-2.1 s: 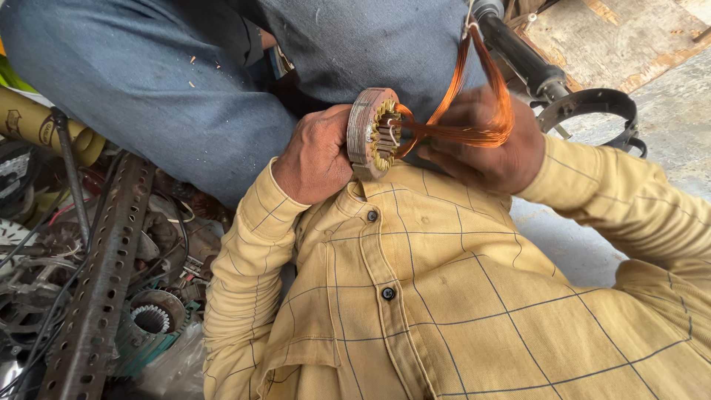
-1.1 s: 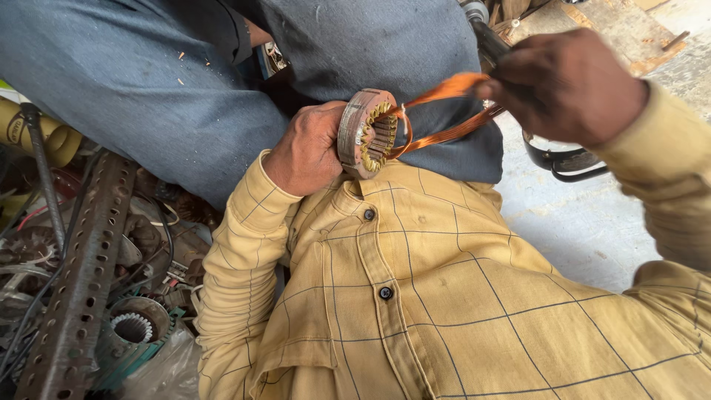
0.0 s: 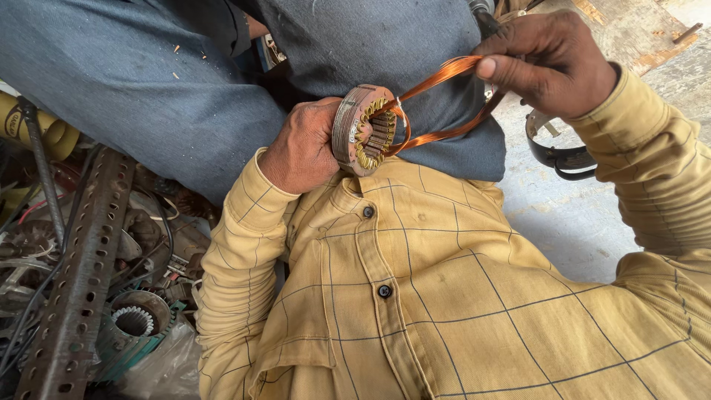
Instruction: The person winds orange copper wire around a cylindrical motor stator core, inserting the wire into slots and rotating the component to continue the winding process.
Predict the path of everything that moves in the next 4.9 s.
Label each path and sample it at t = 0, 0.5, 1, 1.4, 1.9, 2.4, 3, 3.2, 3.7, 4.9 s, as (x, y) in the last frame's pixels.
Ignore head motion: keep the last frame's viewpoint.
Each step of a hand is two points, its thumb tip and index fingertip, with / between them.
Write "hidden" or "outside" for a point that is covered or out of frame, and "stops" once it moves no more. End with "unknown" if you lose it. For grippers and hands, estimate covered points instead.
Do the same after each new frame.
cylindrical motor stator core: (363, 130) (365, 131) (370, 129) (374, 133) (374, 125) (375, 135) stops
orange copper wire coil: (455, 96) (454, 101) (412, 129) (523, 72) (517, 71) (519, 78) (513, 82) (514, 79) (510, 73) (417, 162)
left hand: (372, 132)/(369, 119) (374, 131)/(368, 121) (376, 142)/(371, 122) (371, 130)/(363, 117) (368, 122)/(380, 104) (374, 146)/(380, 133) (397, 148)/(367, 132) (391, 144)/(357, 142) (392, 147)/(368, 134) (399, 153)/(378, 114)
right hand: (482, 71)/(473, 70) (479, 82)/(482, 73) (418, 127)/(416, 81) (414, 132)/(403, 106) (403, 115)/(405, 98) (418, 140)/(412, 121) (411, 140)/(412, 120) (413, 136)/(406, 115) stops

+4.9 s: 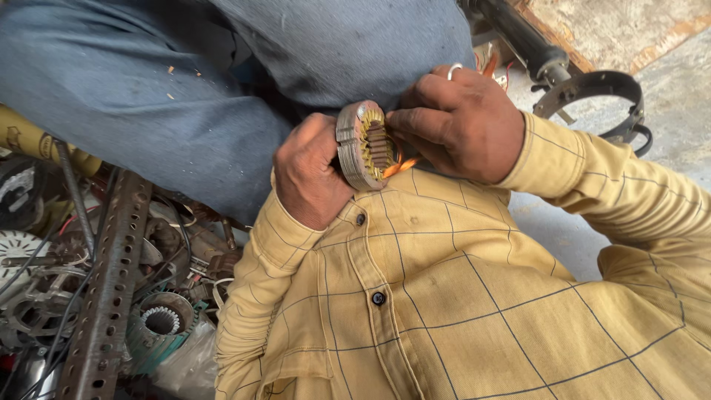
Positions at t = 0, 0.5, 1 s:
orange copper wire coil: (405, 166) (491, 71) (496, 85)
left hand: (387, 157)/(362, 122) (384, 157)/(364, 130) (374, 154)/(357, 145)
right hand: (398, 142)/(386, 119) (431, 178)/(395, 165) (411, 195)/(397, 198)

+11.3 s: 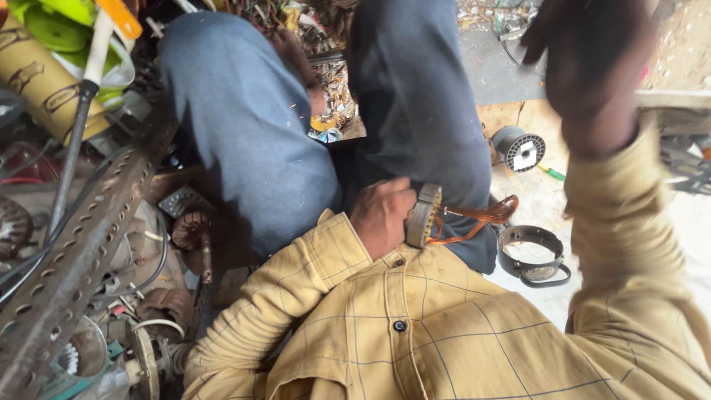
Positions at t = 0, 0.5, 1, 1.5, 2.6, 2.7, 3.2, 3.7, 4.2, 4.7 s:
orange copper wire coil: (475, 219) (471, 235) (471, 235) (476, 223) (445, 241) (445, 241) (442, 244) (447, 239) (446, 238) (432, 241)
left hand: (407, 209)/(404, 213) (429, 226)/(430, 208) (430, 232)/(438, 203) (432, 223)/(428, 206) (430, 225)/(426, 207) (430, 226)/(426, 206) (429, 226)/(423, 207) (432, 226)/(423, 204) (429, 223)/(422, 204) (424, 223)/(418, 205)
right hand: (556, 42)/(547, 24) (466, 147)/(478, 133) (485, 172)/(492, 159) (483, 211)/(484, 192) (453, 228)/(461, 211) (453, 230)/(458, 211) (464, 238)/(452, 222) (455, 227)/(461, 208) (452, 225)/(455, 205) (452, 231)/(449, 216)

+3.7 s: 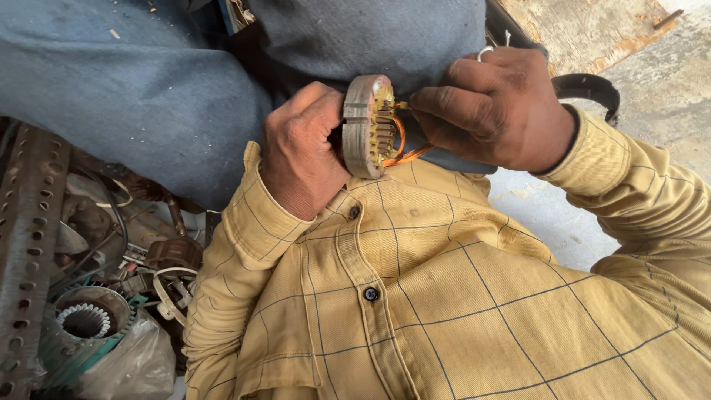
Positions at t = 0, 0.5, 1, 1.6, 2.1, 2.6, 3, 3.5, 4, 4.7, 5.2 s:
cylindrical motor stator core: (369, 126) (366, 125) (366, 125) (365, 127) (364, 129) (364, 131) (368, 130) (375, 121) (372, 83) (376, 93) (372, 94)
orange copper wire coil: (409, 151) (403, 154) (392, 158) (411, 150) (405, 157) (404, 159) (407, 159) (410, 157) outside (518, 12) (512, 9)
left hand: (385, 138)/(357, 113) (380, 134)/(358, 111) (374, 134)/(354, 114) (382, 141)/(350, 117) (377, 142)/(345, 111) (382, 144)/(351, 107) (361, 119)/(349, 110) (379, 153)/(355, 76) (386, 156)/(337, 45) (386, 160)/(335, 49) (385, 163)/(339, 60)
right hand: (420, 125)/(417, 98) (411, 128)/(400, 101) (419, 132)/(406, 113) (403, 115)/(406, 101) (397, 115)/(403, 101) (395, 122)/(405, 101) (400, 124)/(408, 106) (404, 123)/(409, 99) (411, 136)/(397, 103) (424, 137)/(399, 113) (423, 136)/(395, 116)

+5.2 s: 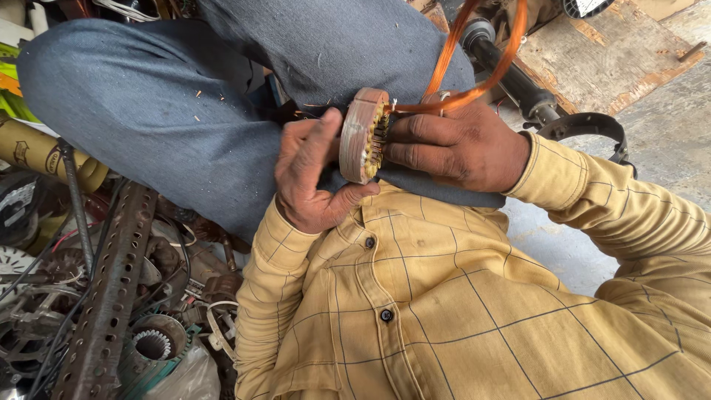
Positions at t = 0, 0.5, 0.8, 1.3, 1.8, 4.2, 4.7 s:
cylindrical motor stator core: (364, 136) (363, 139) (359, 131) (366, 138) (360, 142) (365, 174) (309, 165)
orange copper wire coil: (472, 61) (471, 65) (466, 63) (467, 63) (448, 64) (469, 93) (427, 81)
left hand: (381, 192)/(332, 113) (382, 196)/(329, 114) (378, 189)/(324, 107) (384, 194)/(327, 110) (378, 201)/(325, 124) (362, 239)/(351, 165) (267, 180)/(245, 128)
right hand: (414, 168)/(385, 152) (411, 168)/(387, 155) (407, 159)/(382, 150) (409, 158)/(385, 151) (402, 196)/(375, 175) unknown

